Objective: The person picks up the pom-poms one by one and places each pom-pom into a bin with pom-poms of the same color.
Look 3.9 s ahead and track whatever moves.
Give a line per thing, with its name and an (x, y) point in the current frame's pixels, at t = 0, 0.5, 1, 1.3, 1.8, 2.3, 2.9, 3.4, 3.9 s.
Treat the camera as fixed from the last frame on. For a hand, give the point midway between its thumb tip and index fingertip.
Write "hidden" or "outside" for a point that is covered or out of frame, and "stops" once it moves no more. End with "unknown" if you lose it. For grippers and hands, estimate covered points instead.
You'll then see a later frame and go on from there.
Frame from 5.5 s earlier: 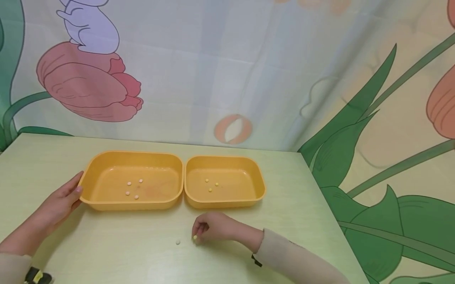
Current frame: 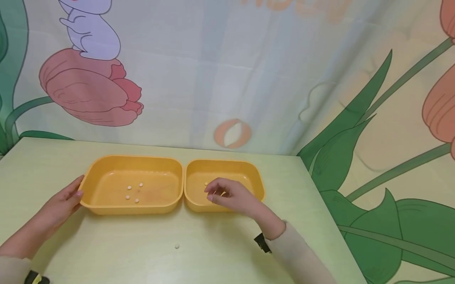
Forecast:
small white pom-pom: (176, 247) (176, 247) (176, 247) (176, 247) (177, 247) (175, 247) (152, 225) (142, 202) hidden
right hand: (209, 192) (189, 221) (185, 236) (183, 239) (182, 240) (180, 238) (161, 220) (150, 199) unknown

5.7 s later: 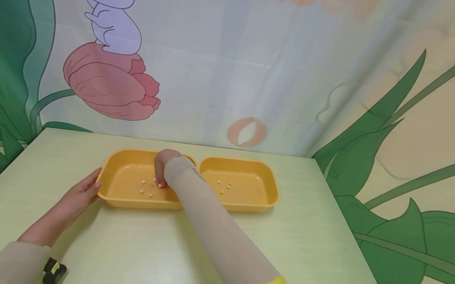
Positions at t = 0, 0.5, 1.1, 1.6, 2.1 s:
right hand: (167, 180) (170, 179) (168, 172) (175, 148) unknown

